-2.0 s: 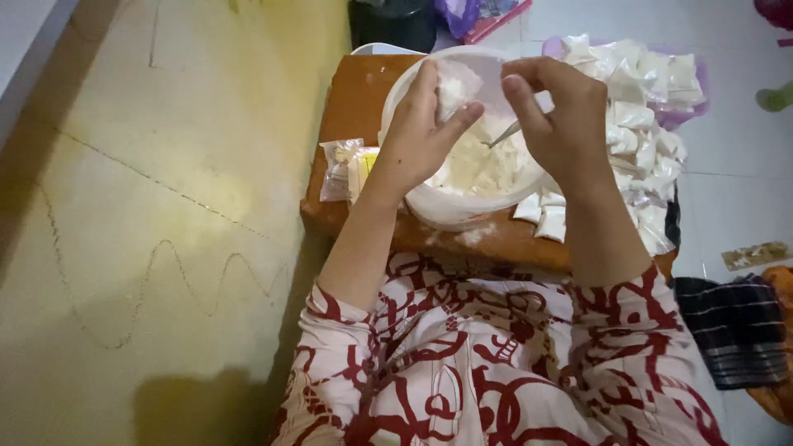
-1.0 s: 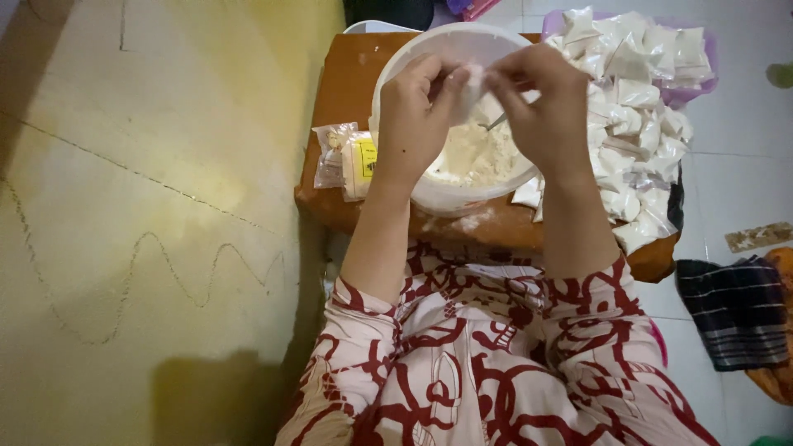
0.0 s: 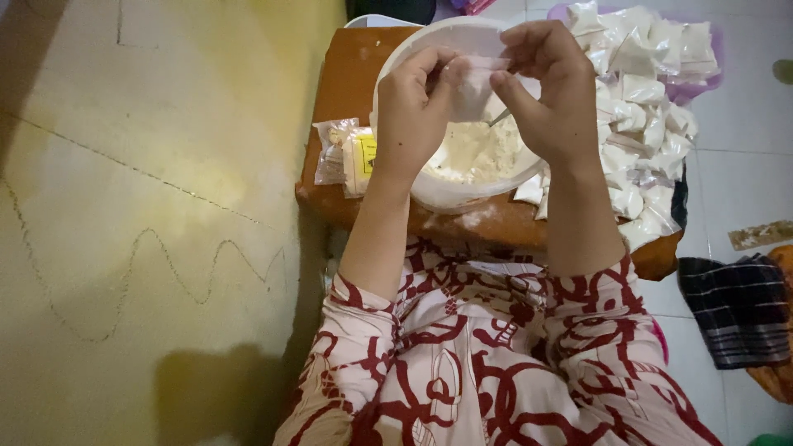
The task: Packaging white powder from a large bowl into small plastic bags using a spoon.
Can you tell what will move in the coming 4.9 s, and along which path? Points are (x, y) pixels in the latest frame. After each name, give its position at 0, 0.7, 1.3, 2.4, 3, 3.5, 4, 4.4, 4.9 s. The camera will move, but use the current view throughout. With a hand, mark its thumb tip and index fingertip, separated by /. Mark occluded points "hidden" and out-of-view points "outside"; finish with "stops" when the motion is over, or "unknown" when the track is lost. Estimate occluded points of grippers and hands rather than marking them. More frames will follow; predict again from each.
small zip bag filled with white powder: (473, 87) (478, 92) (480, 89) (478, 107) (473, 91) (475, 87) (477, 76) (497, 86) (659, 127)
left hand: (465, 66)/(465, 61) (475, 75)/(476, 74) (474, 87)/(478, 51) (478, 96)/(458, 62) (458, 84)/(432, 65) (457, 78)/(428, 63) (495, 96)/(462, 49) (506, 119)/(473, 43) (501, 111)/(487, 71)
right hand: (496, 81)/(507, 44) (490, 90)/(504, 44) (499, 87)/(516, 55) (479, 95)/(501, 63) (498, 89)/(509, 61) (506, 80)/(519, 41) (498, 82)/(500, 79) (522, 74)/(522, 70) (690, 108)/(691, 102)

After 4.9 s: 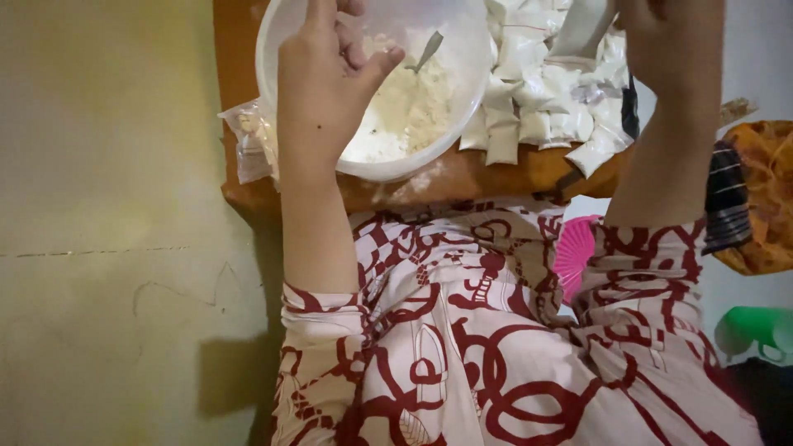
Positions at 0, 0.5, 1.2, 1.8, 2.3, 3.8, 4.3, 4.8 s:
small zip bag filled with white powder: (580, 30) (574, 84) (547, 47) stops
small clear zip bag with red seal line: hidden hidden hidden hidden hidden (355, 19) (366, 18) (374, 47)
left hand: (396, 55)/(362, 8) (398, 57)/(367, 20) (369, 41)/(353, 11) (213, 127)/(195, 125) (260, 147)/(252, 126) (330, 51)/(324, 40) (324, 54)/(324, 59) (373, 85)/(353, 47)
right hand: outside (596, 34)/(610, 20) (386, 47)/(392, 30) (381, 72)/(382, 53) (377, 80)/(379, 58) (389, 32)/(389, 31) (410, 2)/(406, 20) (401, 13)/(402, 22)

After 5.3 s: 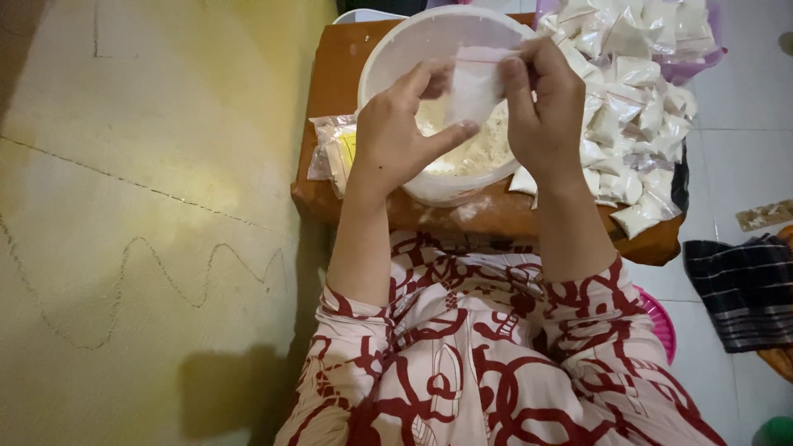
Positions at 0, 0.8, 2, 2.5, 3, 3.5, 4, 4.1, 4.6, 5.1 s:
small clear zip bag with red seal line: (476, 87) (460, 97) (447, 109) (467, 90) (468, 67) (456, 87) (450, 91) (450, 91) (435, 84) (435, 80)
left hand: (475, 135)/(450, 68) (453, 95)/(441, 69) (450, 98)/(442, 99) (447, 100)/(439, 63) (480, 103)/(459, 29) (479, 111)/(458, 58) (473, 112)/(454, 63) (471, 113)/(456, 66) (470, 94)/(438, 67) (469, 94)/(437, 62)
right hand: (507, 61)/(502, 65) (487, 80)/(487, 84) (463, 107)/(468, 107) (499, 80)/(501, 73) (509, 89)/(479, 78) (499, 97)/(478, 95) (477, 113)/(459, 108) (474, 117)/(458, 107) (493, 101)/(496, 62) (499, 109)/(491, 111)

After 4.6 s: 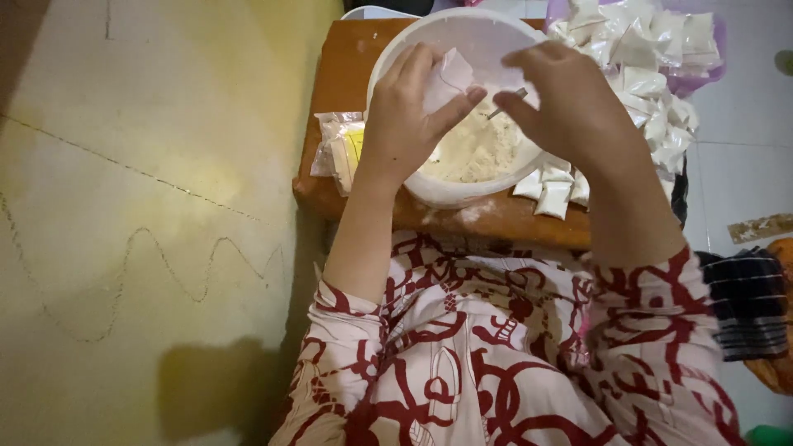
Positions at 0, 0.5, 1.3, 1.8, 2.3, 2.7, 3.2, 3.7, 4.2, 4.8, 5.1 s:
small clear zip bag with red seal line: (449, 81) (448, 77) (442, 73) (445, 73) (443, 74) (446, 76) (458, 93) (458, 92) (444, 83) stops
long metal spoon: (508, 103) (493, 107) (522, 78) (487, 112) (506, 82) (564, 65) (580, 54) (561, 64) (541, 81) (477, 107) (477, 125)
left hand: (483, 92)/(451, 64) (483, 92)/(451, 59) (481, 91)/(452, 52) (482, 92)/(450, 57) (484, 94)/(452, 48) (486, 100)/(453, 53) (492, 120)/(456, 73) (488, 120)/(453, 74) (487, 98)/(461, 67) (472, 103)/(456, 72) (487, 110)/(450, 74)
right hand: (504, 101)/(508, 61) (508, 109)/(500, 111) (571, 44)/(570, 31) (502, 101)/(516, 99) (528, 67)/(524, 60) (650, 37)/(658, 24) (693, 19)/(678, 37) (683, 27)/(666, 42) (642, 80)/(647, 116) (501, 82)/(500, 73) (497, 106)/(500, 105)

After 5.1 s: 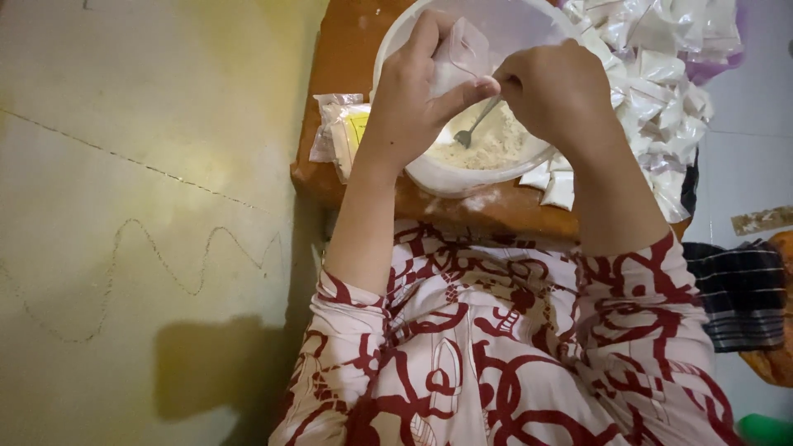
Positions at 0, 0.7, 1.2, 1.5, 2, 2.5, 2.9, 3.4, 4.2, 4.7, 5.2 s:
long metal spoon: (491, 107) (566, 53) (602, 43) (607, 25) (548, 72) (568, 62) (502, 85) (483, 112) (577, 54) (595, 50) (586, 30)
left hand: (503, 89)/(463, 48) (500, 88)/(467, 30) (502, 96)/(462, 48) (500, 103)/(461, 45) (504, 90)/(462, 43) (477, 70)/(458, 36) (495, 76)/(459, 50) (495, 78)/(458, 49) (497, 82)/(460, 45) (500, 90)/(455, 61) (501, 99)/(459, 55)
right hand: (510, 85)/(513, 85) (635, 8)/(627, 6) (716, 11)/(711, 6) outside/(728, 4) (627, 56)/(626, 82) (638, 15)/(641, 20) (522, 61)/(518, 53) (509, 83)/(508, 83) (658, 21)/(658, 16) (703, 15)/(706, 9) outside/(709, 2)

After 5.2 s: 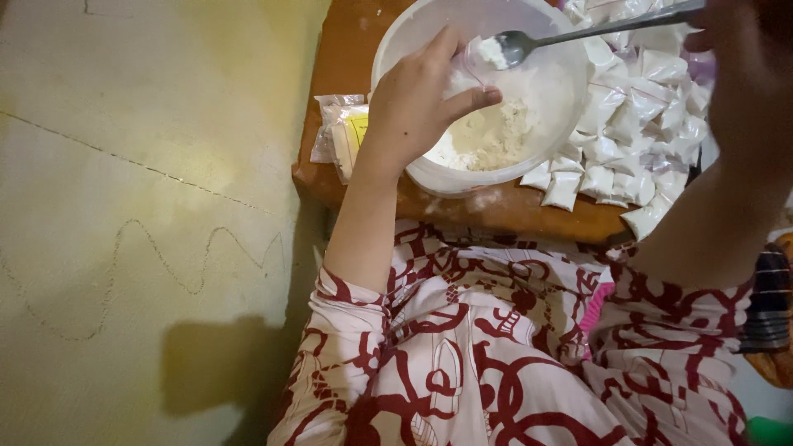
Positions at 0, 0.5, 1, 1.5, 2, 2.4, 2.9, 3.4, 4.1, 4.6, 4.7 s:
small clear zip bag with red seal line: (470, 68) (457, 63) (465, 52) (464, 55) (468, 56) (466, 55) (461, 59) (466, 65) (465, 71) (456, 55) (450, 52)
long metal spoon: (589, 32) (568, 55) (511, 60) (498, 101) (485, 112) (526, 62) (596, 50) (598, 44) (553, 64) (608, 16) (570, 55)
left hand: (504, 99)/(462, 55) (500, 84)/(460, 58) (501, 84)/(465, 50) (499, 88)/(457, 55) (501, 90)/(457, 60) (500, 89)/(460, 59) (499, 92)/(458, 57) (502, 100)/(457, 59) (505, 101)/(463, 54) (488, 73)/(462, 40) (477, 67)/(458, 35)
right hand: outside/(710, 5) (667, 52)/(671, 86) (529, 46)/(523, 29) (516, 80)/(515, 77) (514, 79)/(509, 75) (549, 40)/(546, 32) (696, 12)/(704, 9) (713, 6)/(713, 6) (621, 31)/(641, 48) (747, 5)/(732, 35) (637, 7)/(625, 7)

